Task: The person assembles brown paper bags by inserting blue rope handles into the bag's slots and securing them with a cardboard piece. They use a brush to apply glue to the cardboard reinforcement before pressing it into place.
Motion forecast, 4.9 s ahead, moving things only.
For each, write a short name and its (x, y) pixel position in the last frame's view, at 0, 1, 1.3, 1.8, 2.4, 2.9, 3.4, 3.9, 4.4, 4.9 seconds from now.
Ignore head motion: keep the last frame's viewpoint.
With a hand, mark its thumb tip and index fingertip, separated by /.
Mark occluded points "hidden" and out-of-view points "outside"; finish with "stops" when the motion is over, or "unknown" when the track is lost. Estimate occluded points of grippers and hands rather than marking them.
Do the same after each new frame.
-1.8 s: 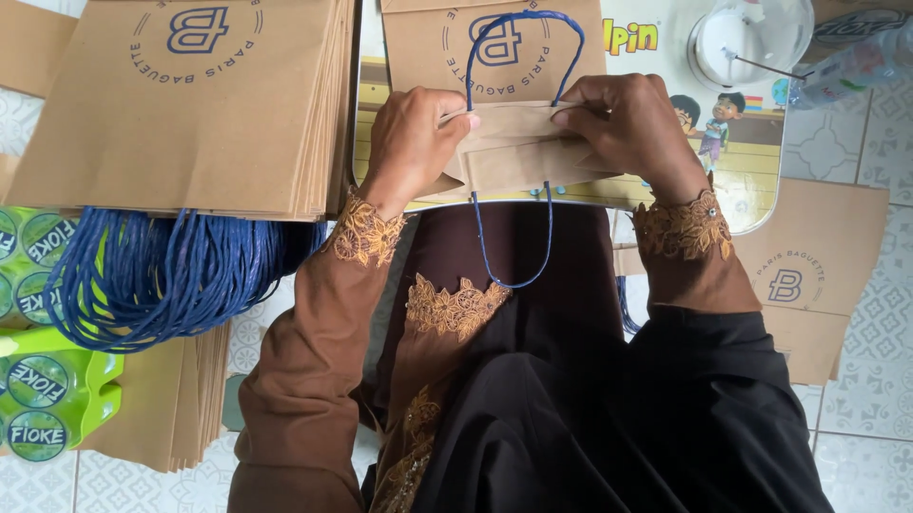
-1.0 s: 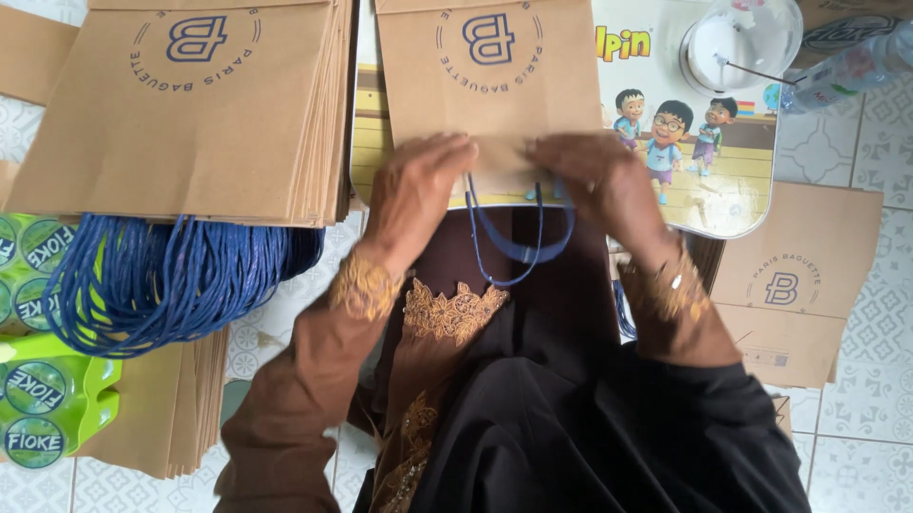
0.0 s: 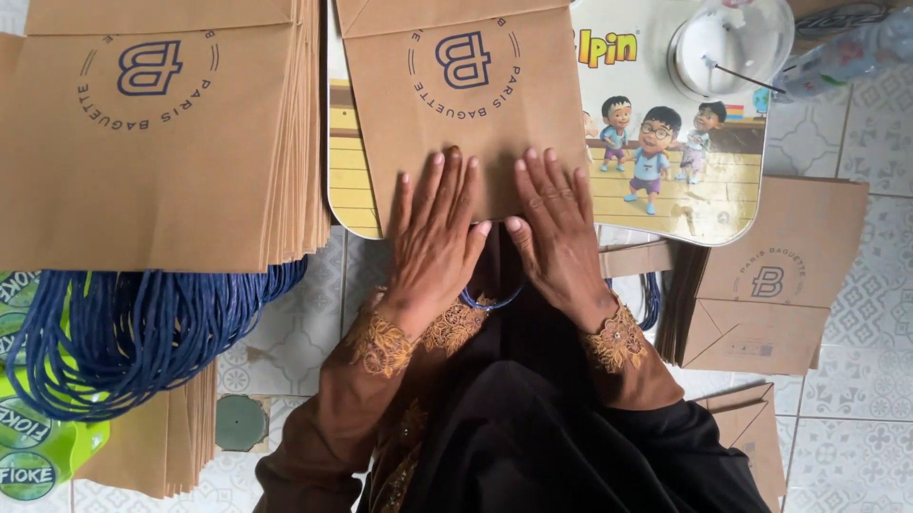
brown paper bag with blue handles: (465, 77) (466, 68) (466, 68) (466, 68) (462, 72) (485, 144) outside (178, 82) (176, 76) (141, 68)
left hand: (486, 221)/(480, 163) (468, 218)/(473, 165) (478, 218)/(480, 164) (481, 219)/(477, 161) (456, 213)/(429, 161) (408, 284)/(384, 235) outside outside outside (399, 371)/(391, 325)
right hand: (502, 221)/(512, 162) (470, 230)/(481, 170) (483, 223)/(495, 162) (486, 223)/(497, 162) (516, 204)/(537, 144) (586, 259)/(612, 203) (525, 303)/(580, 152) (231, 264)/(273, 155) (234, 255)/(280, 141) (537, 281)/(596, 200)

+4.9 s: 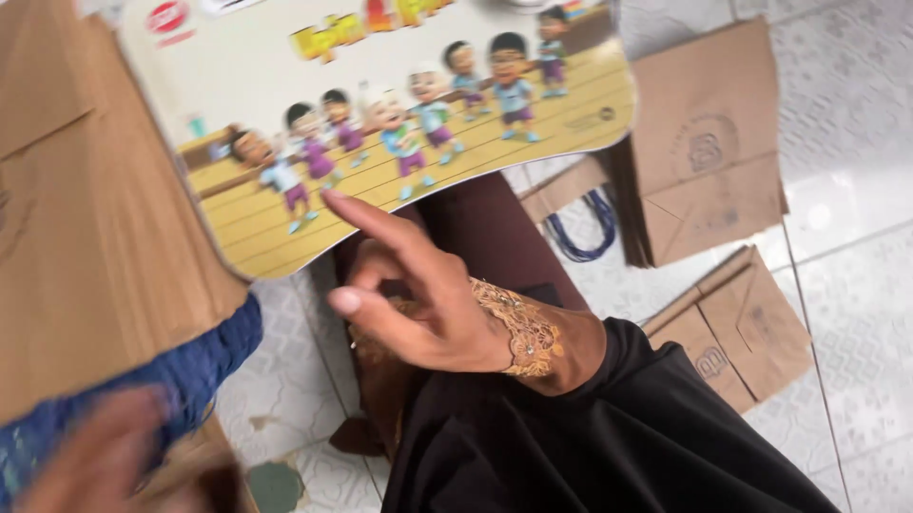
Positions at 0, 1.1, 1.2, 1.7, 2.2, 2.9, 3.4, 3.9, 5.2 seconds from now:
brown paper bag without handles: (706, 150) (673, 133) (674, 133) (776, 118) (509, 188) (270, 140) (265, 135) stops
cardboard strip with blue rope handle: hidden hidden hidden hidden hidden hidden hidden (562, 189) (542, 111)
left hand: (249, 436)/(224, 398) (638, 163)/(596, 147) (640, 166)/(601, 149) (681, 184)/(656, 145) (446, 295)/(446, 274) (359, 249)/(379, 237) (476, 229)/(483, 212) (527, 200)/(527, 201) (451, 182)/(449, 138)
right hand: (340, 292)/(347, 195) (727, 128)/(737, 121) (730, 137)/(739, 125) (877, 114)/(874, 107) (498, 51)/(474, 45) (333, 230)/(288, 185) (505, 211)/(489, 205) (577, 205)/(578, 197) (584, 106)/(591, 101)

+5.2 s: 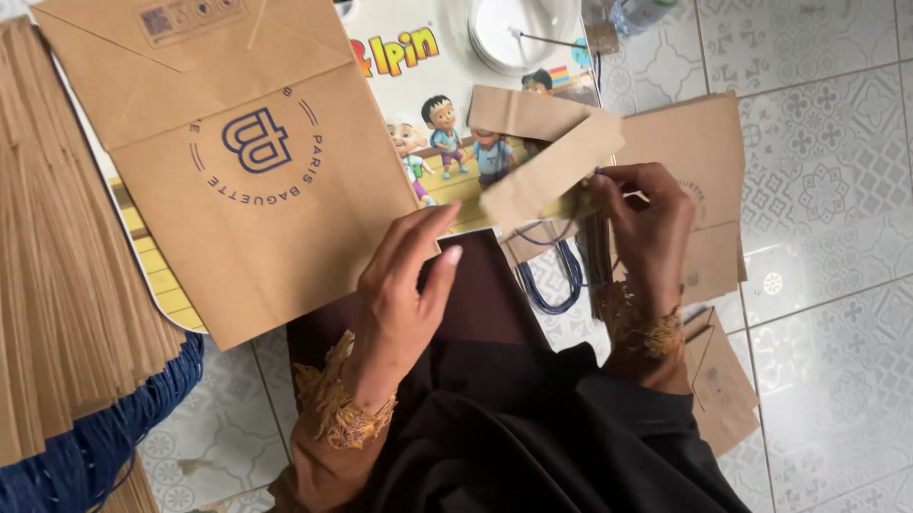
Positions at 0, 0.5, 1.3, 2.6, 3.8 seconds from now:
cardboard strip with blue rope handle: (553, 171) (457, 162) (462, 162) (467, 162) (460, 165)
second cardboard strip with blue rope handle: (525, 114) (550, 112) stops
thin glue brush: (549, 40) (549, 40) (544, 29) (536, 60) (520, 172)
left hand: (454, 243)/(460, 200) (386, 229)/(386, 183) (438, 235)/(408, 198) (443, 230)/(407, 181) (436, 228)/(401, 188)
right hand: (597, 176)/(605, 172) (480, 235)/(472, 210) (587, 31)/(577, 37) (568, 59)/(564, 67) (543, 176)/(541, 183)

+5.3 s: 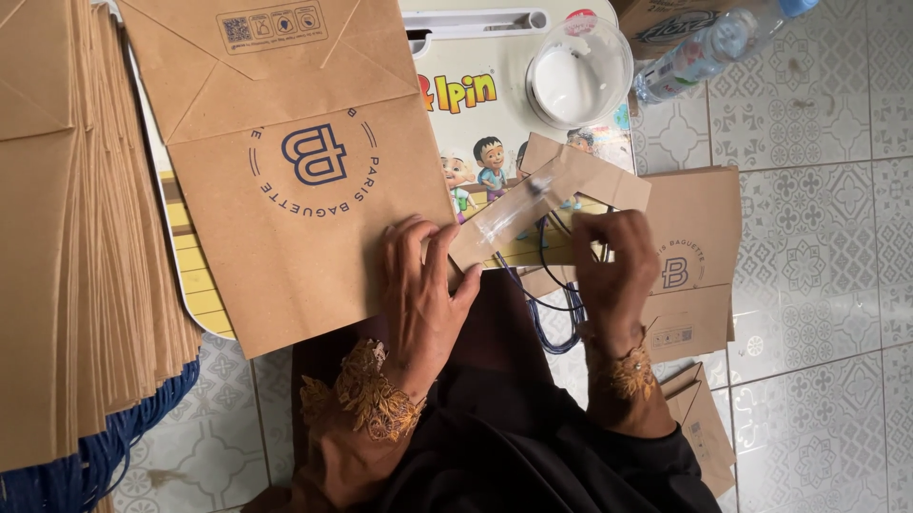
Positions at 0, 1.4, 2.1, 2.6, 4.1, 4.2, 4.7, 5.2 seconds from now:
thin glue brush: (556, 208) (597, 202) (521, 233) (491, 261) (492, 256) (492, 252) (483, 261) (510, 256)
left hand: (477, 267)/(455, 228) (477, 265)/(455, 228) (478, 264)/(453, 226) (472, 270)/(455, 226) (473, 271)/(447, 243) (470, 272)/(447, 242) (468, 274)/(445, 245) (468, 273)/(446, 251)
right hand: (584, 219)/(578, 224) (613, 224)/(610, 230) (540, 250)/(542, 257) (517, 274)/(514, 274) (521, 264)/(522, 263) (519, 261)/(522, 261) (509, 270)/(513, 268) (537, 264)/(538, 263)

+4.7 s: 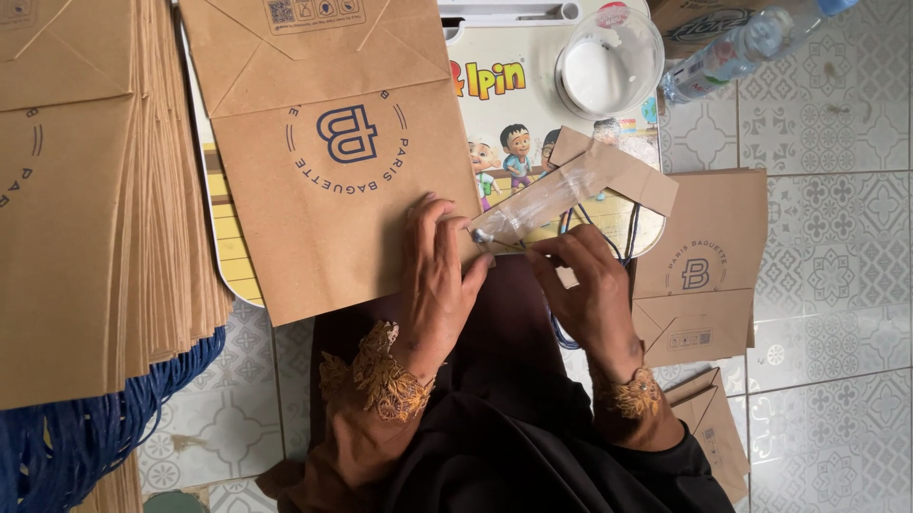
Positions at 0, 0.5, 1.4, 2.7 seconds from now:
thin glue brush: (505, 244) (532, 241) (527, 257) (581, 216)
right hand: (530, 253)/(534, 251) (558, 250)/(559, 249) (550, 271)/(549, 267) (591, 232)/(591, 231)

